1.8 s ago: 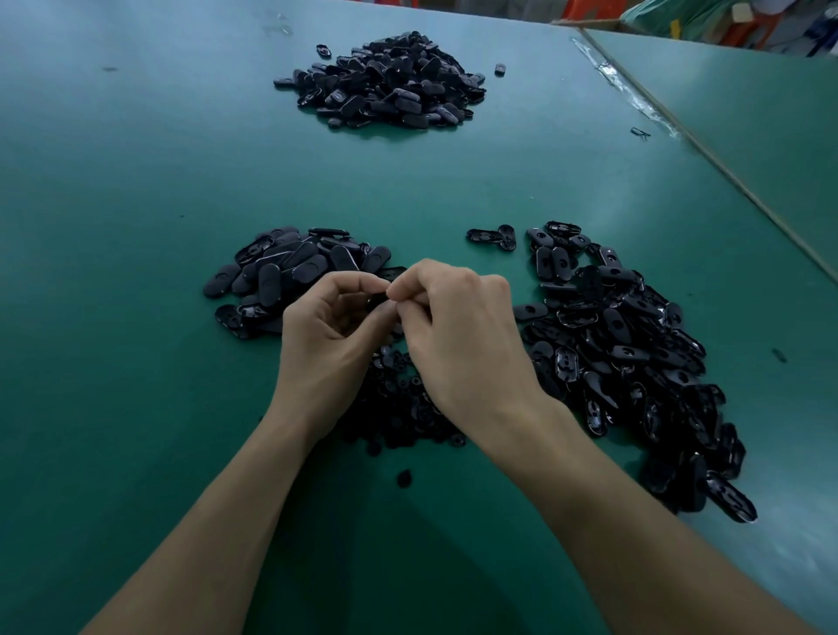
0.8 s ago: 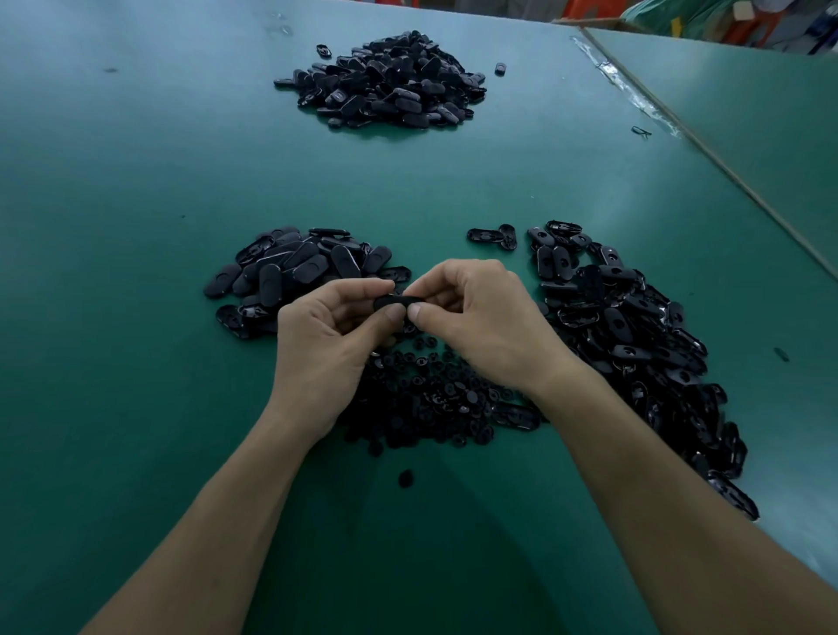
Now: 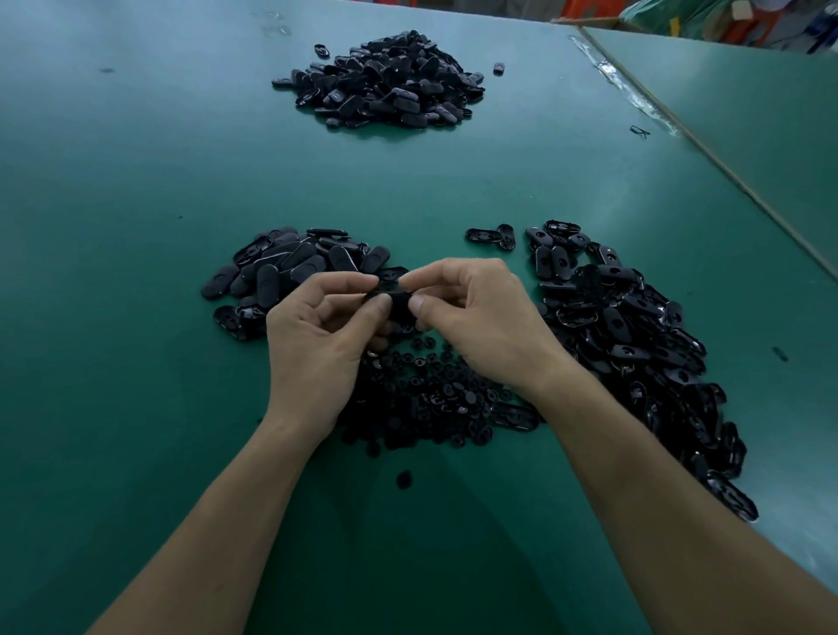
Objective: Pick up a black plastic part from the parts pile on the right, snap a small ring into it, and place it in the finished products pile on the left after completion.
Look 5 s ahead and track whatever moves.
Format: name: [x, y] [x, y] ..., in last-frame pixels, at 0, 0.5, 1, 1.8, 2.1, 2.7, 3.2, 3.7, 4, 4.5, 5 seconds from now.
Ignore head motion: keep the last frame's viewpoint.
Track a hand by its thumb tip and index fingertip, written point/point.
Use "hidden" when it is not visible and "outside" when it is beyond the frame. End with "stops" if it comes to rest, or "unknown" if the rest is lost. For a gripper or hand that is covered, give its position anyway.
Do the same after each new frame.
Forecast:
black oval plastic part: [397, 306] [331, 268] [325, 290] hidden hidden hidden hidden hidden hidden hidden hidden
black oval plastic part: hidden hidden hidden [396, 293] [397, 293] [394, 289] [380, 280] [384, 290] stops
small black ring: hidden hidden hidden hidden hidden hidden [407, 305] [387, 288] [395, 288] [392, 295] hidden
left hand: [385, 299]/[378, 285] [347, 286]/[325, 250] [355, 285]/[319, 245] [396, 298]/[392, 283] [379, 291]/[385, 280] [374, 288]/[380, 281] [366, 282]/[369, 275] [377, 292]/[380, 286] [381, 294]/[380, 276] [384, 299]/[384, 284] [390, 301]/[388, 286]
right hand: [415, 298]/[400, 282] [510, 307]/[519, 294] [519, 307]/[516, 276] [411, 293]/[414, 286] [408, 323]/[407, 309] [411, 320]/[398, 305] [419, 295]/[403, 296] [397, 285]/[379, 277] [403, 286]/[394, 277] [402, 296]/[383, 286] [398, 288]/[388, 290]

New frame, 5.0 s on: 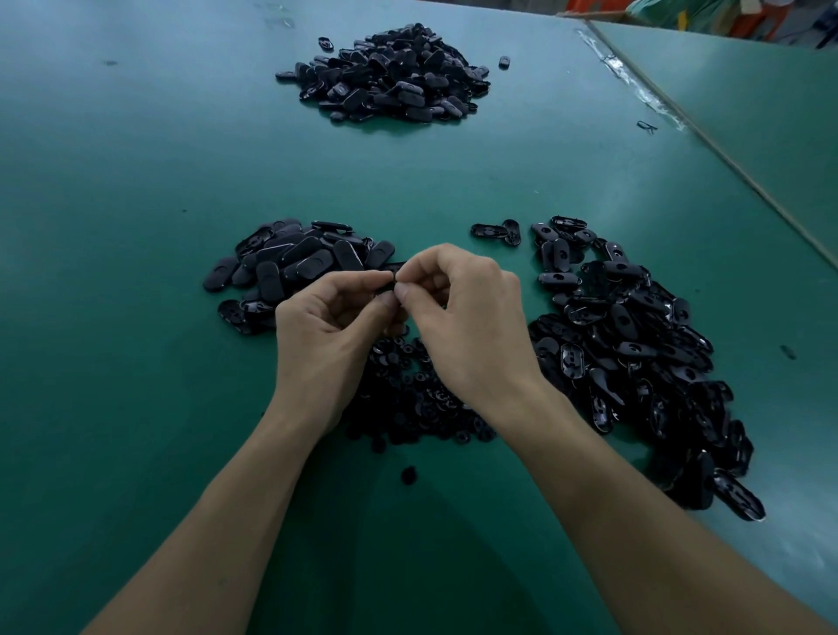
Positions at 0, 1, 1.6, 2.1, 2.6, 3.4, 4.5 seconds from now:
black oval plastic part: [389, 285] [382, 288] [395, 292] [398, 294] [397, 299] [317, 256] [321, 259]
left hand: [395, 296]/[393, 281] [389, 295]/[389, 281] [397, 300]/[388, 278] [402, 303]/[394, 275] [404, 304]/[391, 283] [345, 280]/[294, 244] [384, 284]/[388, 278]
right hand: [403, 284]/[393, 285] [404, 293]/[387, 286] [408, 296]/[399, 279] [414, 296]/[406, 289] [414, 297]/[404, 289] [546, 275]/[534, 260] [492, 274]/[499, 258]

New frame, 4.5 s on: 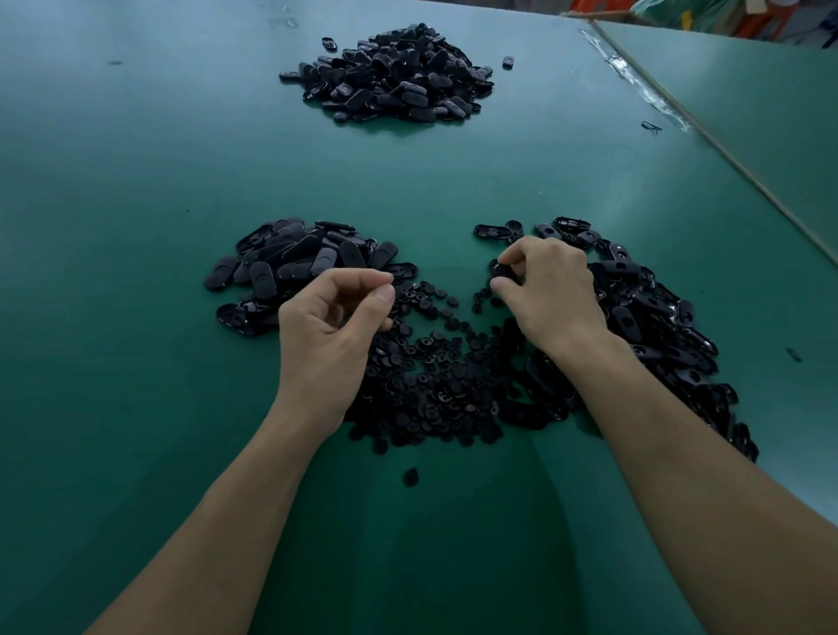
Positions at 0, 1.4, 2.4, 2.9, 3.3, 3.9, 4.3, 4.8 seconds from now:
black oval plastic part: [505, 274] [396, 279] [395, 285] [400, 293] [398, 296] [388, 296] [405, 296] [410, 300]
small black ring: hidden hidden [407, 321] [407, 295] [406, 292] hidden hidden hidden
left hand: [387, 285]/[391, 278] [378, 279]/[384, 264] [378, 285]/[383, 277] [398, 302]/[398, 287] [404, 304]/[403, 289] [399, 299]/[397, 284] [407, 307]/[401, 281] [414, 310]/[405, 282]
right hand: [496, 275]/[502, 259] [414, 323]/[421, 296] [409, 319]/[410, 326] [412, 299]/[406, 292] [415, 293]/[406, 290] [412, 299]/[395, 285] [419, 300]/[408, 275] [418, 305]/[419, 302]

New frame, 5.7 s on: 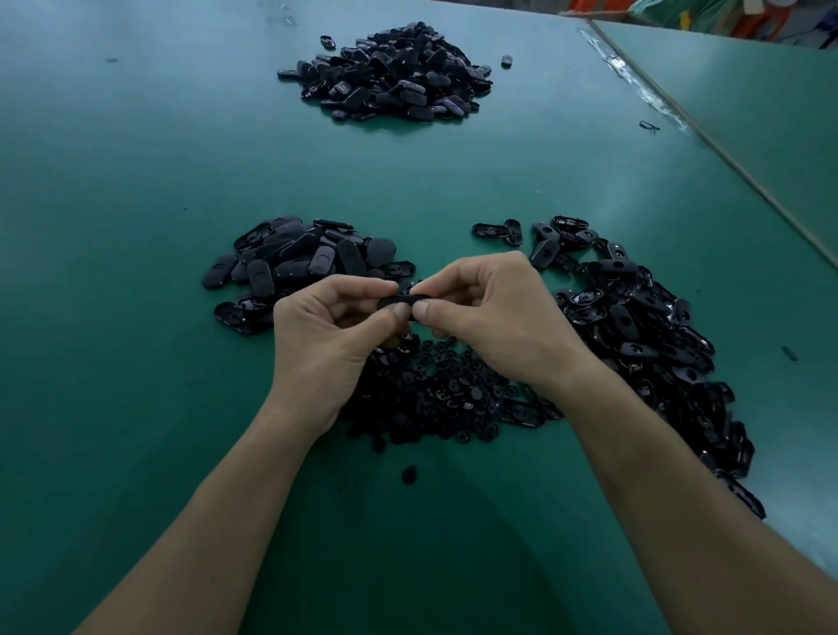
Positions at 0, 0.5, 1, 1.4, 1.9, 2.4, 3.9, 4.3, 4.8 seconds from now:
black oval plastic part: [403, 302] [347, 267] [320, 263] stops
black oval plastic part: hidden hidden hidden hidden [476, 274] [480, 272] [395, 294] [396, 298] [410, 300]
left hand: [407, 309]/[397, 289] [355, 280]/[346, 247] [365, 286]/[333, 230] [388, 296]/[398, 284] [389, 295]/[397, 284] [390, 294]/[398, 284] [402, 293]/[392, 283] [409, 292]/[393, 297] [404, 294]/[397, 279]
right hand: [414, 301]/[410, 299] [481, 279]/[481, 245] [491, 267]/[488, 268] [511, 240]/[489, 231] [463, 272]/[480, 270] [463, 269]/[484, 266] [466, 283]/[455, 272] [461, 285]/[471, 273] [474, 281]/[469, 287]

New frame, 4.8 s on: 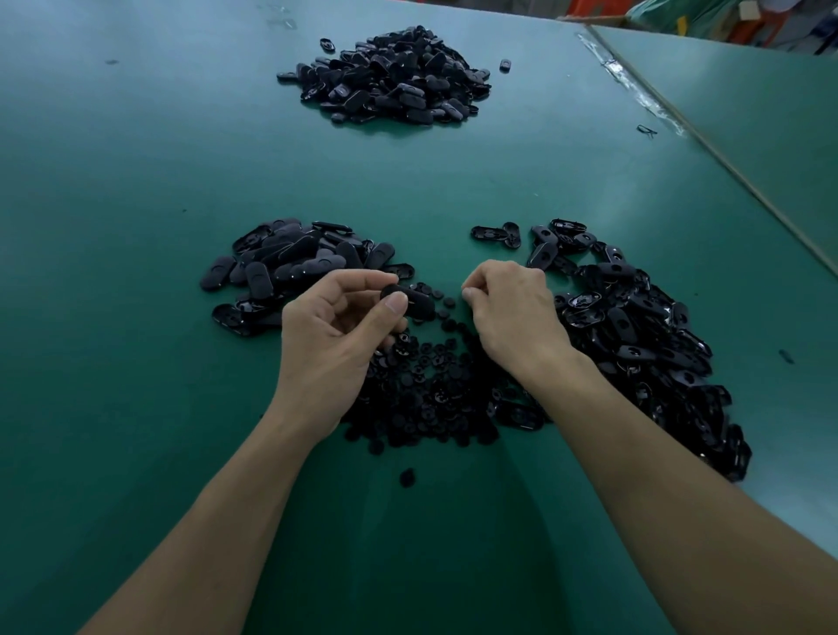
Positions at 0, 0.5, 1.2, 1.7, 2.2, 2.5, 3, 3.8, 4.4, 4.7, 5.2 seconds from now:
black oval plastic part: [409, 302] [402, 298] [403, 301] [409, 304] [392, 303] [397, 306] [402, 304] [390, 294] [340, 264] [313, 264] [253, 281]
black oval plastic part: [487, 233] [487, 233] [487, 233] [487, 233] [487, 233] [487, 233] [487, 233] [480, 238] [475, 242] [481, 249] [400, 263]
small black ring: hidden [450, 277] [412, 295] hidden hidden hidden hidden hidden hidden hidden hidden
left hand: [403, 297]/[396, 281] [394, 298]/[387, 280] [403, 308]/[405, 290] [409, 318]/[415, 294] [405, 310]/[402, 297] [411, 315]/[405, 297] [409, 314]/[409, 289] [390, 300]/[385, 288] [339, 278]/[344, 256] [340, 279]/[301, 242] [364, 270]/[353, 242]
right hand: [473, 283]/[468, 289] [453, 276]/[439, 263] [424, 295]/[409, 289] [423, 304]/[431, 293] [413, 302]/[405, 297] [417, 299]/[399, 280] [418, 307]/[409, 297] [433, 254]/[425, 239] [479, 248]/[472, 230] [493, 246]/[477, 238] [403, 265]/[396, 262]

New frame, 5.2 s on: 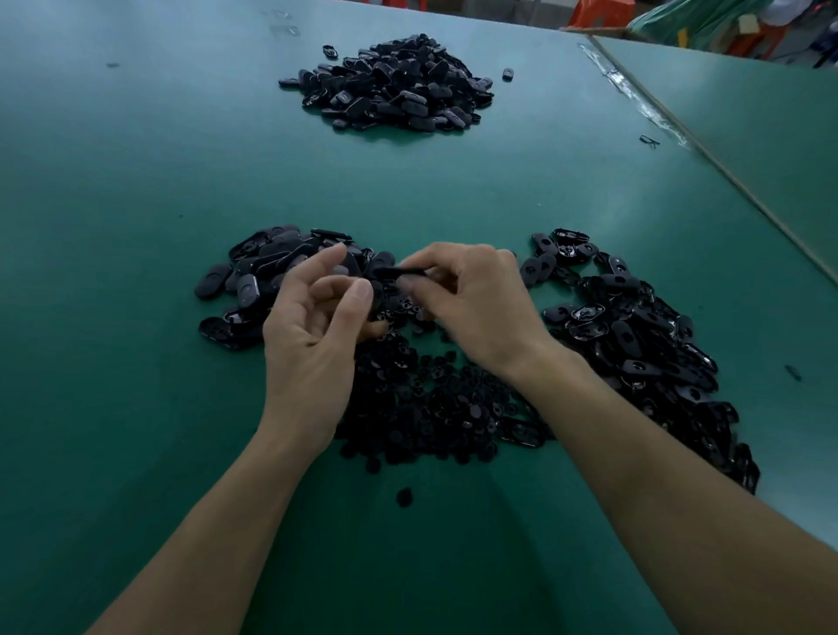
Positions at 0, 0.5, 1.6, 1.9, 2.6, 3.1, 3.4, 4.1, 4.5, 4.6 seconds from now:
black oval plastic part: [399, 274] [386, 295] [393, 304] [392, 303] [387, 300] [390, 307] stops
small black ring: hidden hidden hidden [401, 346] [404, 292] [392, 301] hidden hidden hidden hidden
left hand: [362, 281]/[352, 252] [372, 292]/[368, 274] [371, 296]/[373, 291] [371, 295]/[373, 288] [371, 297]/[369, 293] [381, 305]/[379, 299] [386, 303]/[383, 300] [394, 306]/[387, 303] [386, 309]/[386, 301] [386, 307]/[385, 299]
right hand: [403, 276]/[395, 272] [393, 306]/[389, 287] [404, 340]/[403, 339] [402, 344]/[404, 344] [413, 295]/[396, 286] [397, 300]/[387, 290] [391, 297]/[383, 290] [389, 304]/[381, 300] [405, 301]/[391, 292] [406, 302]/[388, 300]

